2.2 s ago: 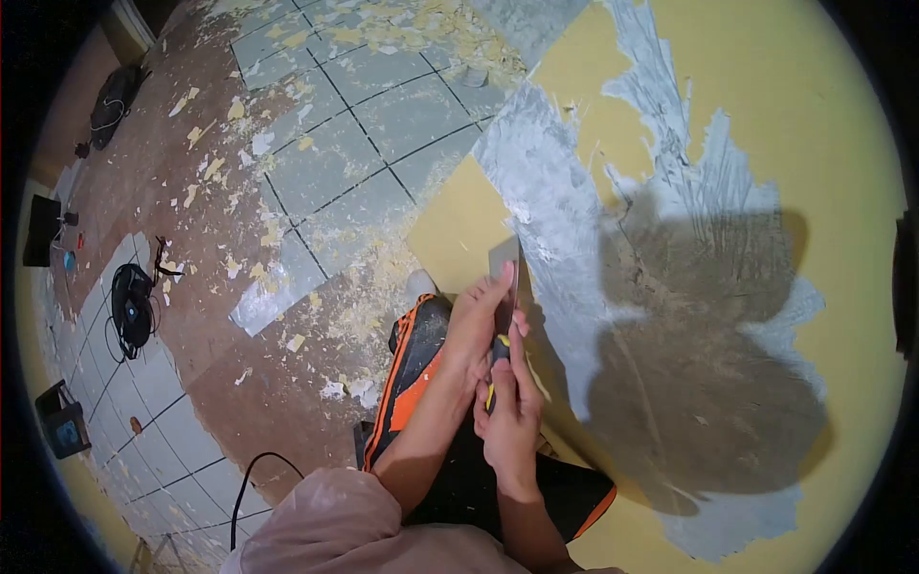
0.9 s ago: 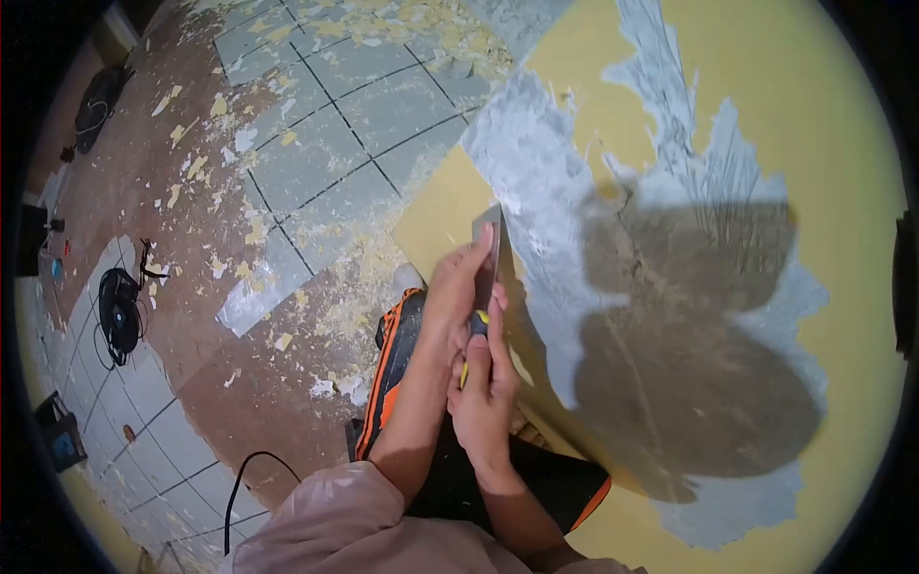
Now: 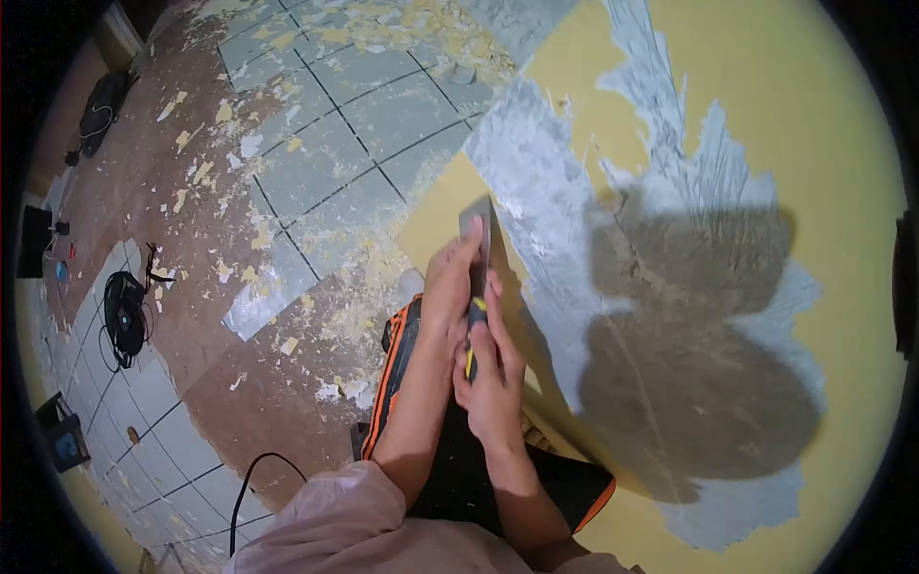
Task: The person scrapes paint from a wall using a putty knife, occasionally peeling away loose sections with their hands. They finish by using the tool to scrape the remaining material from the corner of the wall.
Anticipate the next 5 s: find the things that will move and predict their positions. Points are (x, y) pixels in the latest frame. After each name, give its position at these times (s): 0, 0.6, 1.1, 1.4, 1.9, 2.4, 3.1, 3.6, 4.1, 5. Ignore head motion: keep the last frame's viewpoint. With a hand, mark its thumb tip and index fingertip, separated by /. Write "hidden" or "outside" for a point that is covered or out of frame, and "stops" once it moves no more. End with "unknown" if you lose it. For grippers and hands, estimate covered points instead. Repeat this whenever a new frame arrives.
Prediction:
putty knife with black and yellow handle: (478, 283) (472, 299) (477, 290) (477, 292) (480, 298) (479, 285) (487, 296) (490, 294) (485, 279) (469, 261)
left hand: (475, 221)/(485, 252) (481, 238)/(481, 244) (476, 219)/(485, 234) (474, 225)/(482, 242) (478, 223)/(487, 241) (476, 221)/(487, 234) (486, 221)/(489, 246) (482, 215)/(495, 235) (476, 211)/(489, 239) (464, 193)/(475, 233)
right hand: (477, 332)/(485, 296) (469, 337)/(482, 300) (477, 327)/(486, 290) (475, 329)/(483, 293) (476, 324)/(487, 287) (478, 324)/(487, 289) (484, 333)/(495, 296) (490, 330)/(504, 288) (484, 318)/(493, 279) (466, 302)/(479, 252)

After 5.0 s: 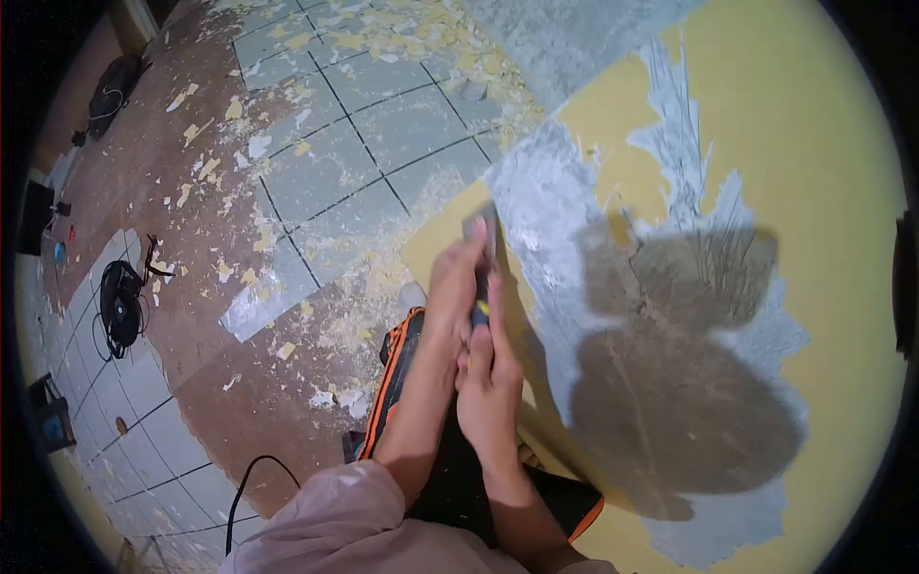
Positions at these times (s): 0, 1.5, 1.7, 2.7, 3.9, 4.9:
putty knife with black and yellow handle: (482, 287) (487, 296) (488, 290) (483, 285) (519, 373) (511, 371)
left hand: (480, 219)/(489, 259) (478, 236)/(490, 272) (485, 231)/(496, 268) (472, 219)/(492, 235) (515, 313)/(524, 349) (506, 312)/(511, 345)
right hand: (478, 326)/(493, 279) (487, 342)/(502, 302) (490, 341)/(503, 297) (486, 324)/(498, 282) (514, 404)/(523, 376) (513, 402)/(515, 376)

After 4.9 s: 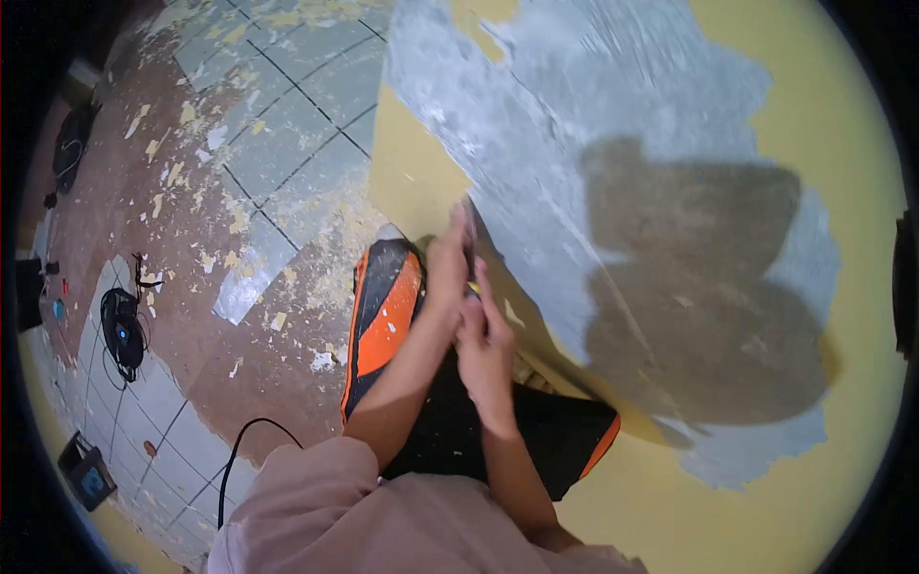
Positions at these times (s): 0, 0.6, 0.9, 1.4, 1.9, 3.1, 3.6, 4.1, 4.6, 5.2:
putty knife with black and yellow handle: (471, 273) (470, 271) (471, 267) (476, 269) (473, 267) (559, 437) (568, 409) (559, 436) (623, 484) (590, 448)
left hand: (455, 211)/(469, 246) (463, 202)/(475, 243) (458, 195)/(474, 236) (459, 202)/(475, 241) (460, 194)/(470, 231) (576, 411)/(575, 415) (576, 390)/(579, 393) (573, 412)/(574, 420) (572, 411)/(565, 409) (608, 414)/(606, 423)
right hand: (474, 304)/(476, 277) (466, 308)/(477, 276) (469, 307)/(478, 276) (471, 306)/(480, 276) (473, 302)/(481, 271) (554, 463)/(571, 438) (548, 432)/(571, 407) (552, 467)/(565, 442) (616, 507)/(626, 491) (584, 476)/(602, 456)

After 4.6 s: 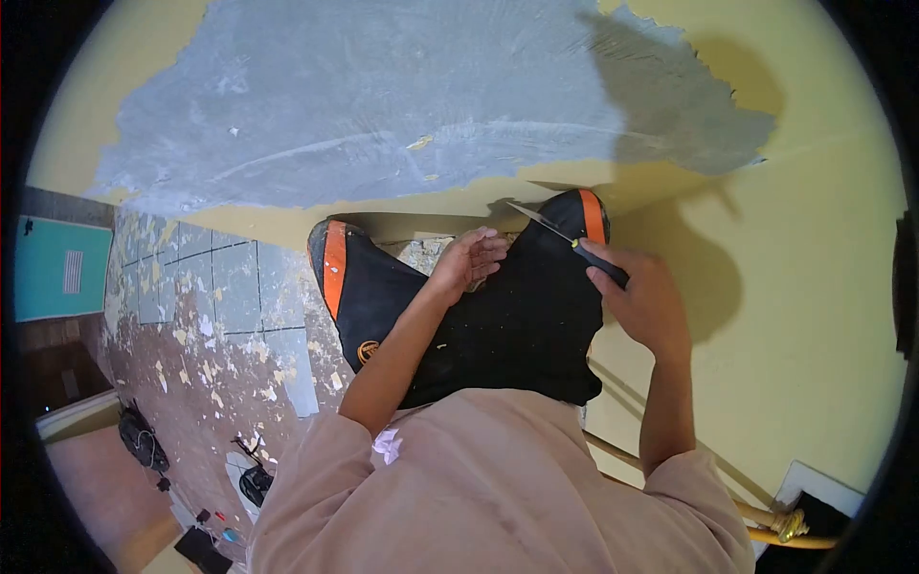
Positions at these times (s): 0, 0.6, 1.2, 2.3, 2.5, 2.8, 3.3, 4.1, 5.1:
putty knife with black and yellow handle: (570, 241) (518, 241) (508, 226) (513, 221) (516, 222) (515, 224) (527, 223) (540, 236) (537, 217)
left hand: (483, 228)/(494, 233) (508, 197)/(534, 207) (517, 189)/(517, 196) (520, 190)/(527, 187) (527, 186)/(537, 181) (527, 193)/(531, 190) (540, 182)/(543, 187) stops
right hand: (594, 274)/(591, 245) (524, 272)/(521, 237) (500, 243)/(505, 222) (510, 244)/(516, 224) (510, 237)/(516, 217) (509, 251)/(512, 226) (525, 239)/(526, 210) (535, 266)/(543, 231) (539, 233)/(539, 210)

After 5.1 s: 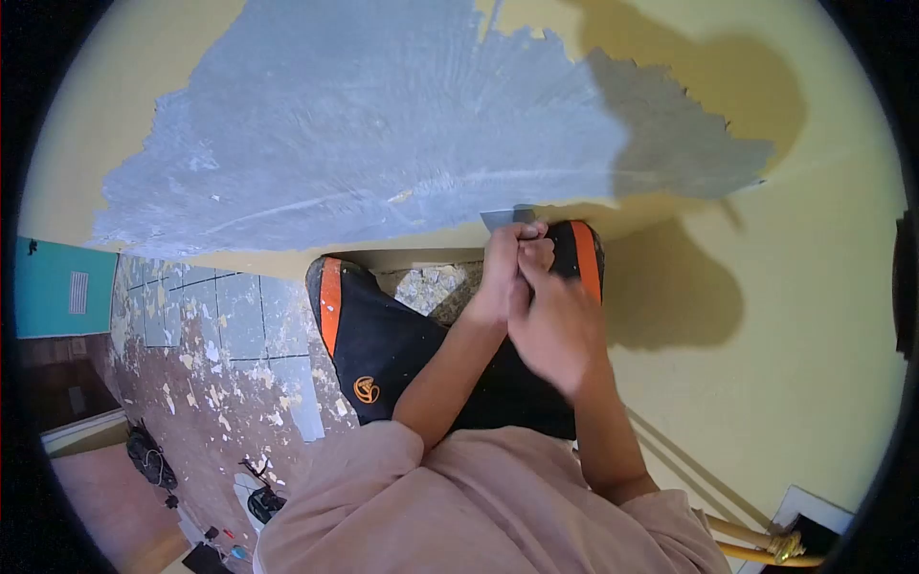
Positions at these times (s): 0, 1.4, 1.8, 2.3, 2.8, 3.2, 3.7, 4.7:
putty knife with black and yellow handle: (521, 265) (509, 316) (502, 278) (489, 277) (539, 275) (500, 265) (491, 270) (488, 264)
left hand: (531, 228)/(534, 229) (520, 271)/(534, 263) (515, 243)/(531, 232) (495, 241)/(510, 232) (499, 242)/(532, 255) (492, 233)/(505, 231) (494, 238)/(505, 241) (490, 238)/(492, 250)
right hand: (521, 287)/(522, 261) (508, 355)/(514, 315) (496, 313)/(505, 281) (490, 316)/(494, 289) (563, 307)/(562, 272) (500, 278)/(502, 262) (498, 299)/(502, 280) (485, 281)/(490, 266)

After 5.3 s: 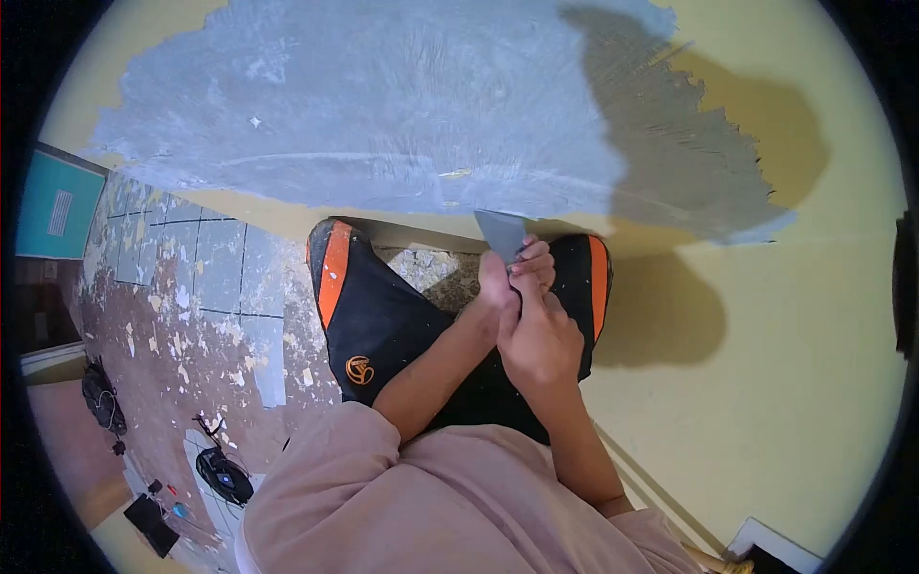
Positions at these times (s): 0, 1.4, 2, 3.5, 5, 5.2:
putty knife with black and yellow handle: (511, 268) (518, 268) (504, 263) (480, 257) (653, 283) (665, 270)
left hand: (518, 236)/(524, 243) (518, 230)/(526, 239) (501, 236)/(507, 241) (483, 229)/(485, 237) (651, 284)/(647, 294) (668, 261)/(652, 280)
right hand: (509, 302)/(522, 272) (522, 288)/(526, 271) (498, 280)/(508, 257) (476, 272)/(484, 259) (637, 304)/(648, 281) (657, 283)/(665, 269)

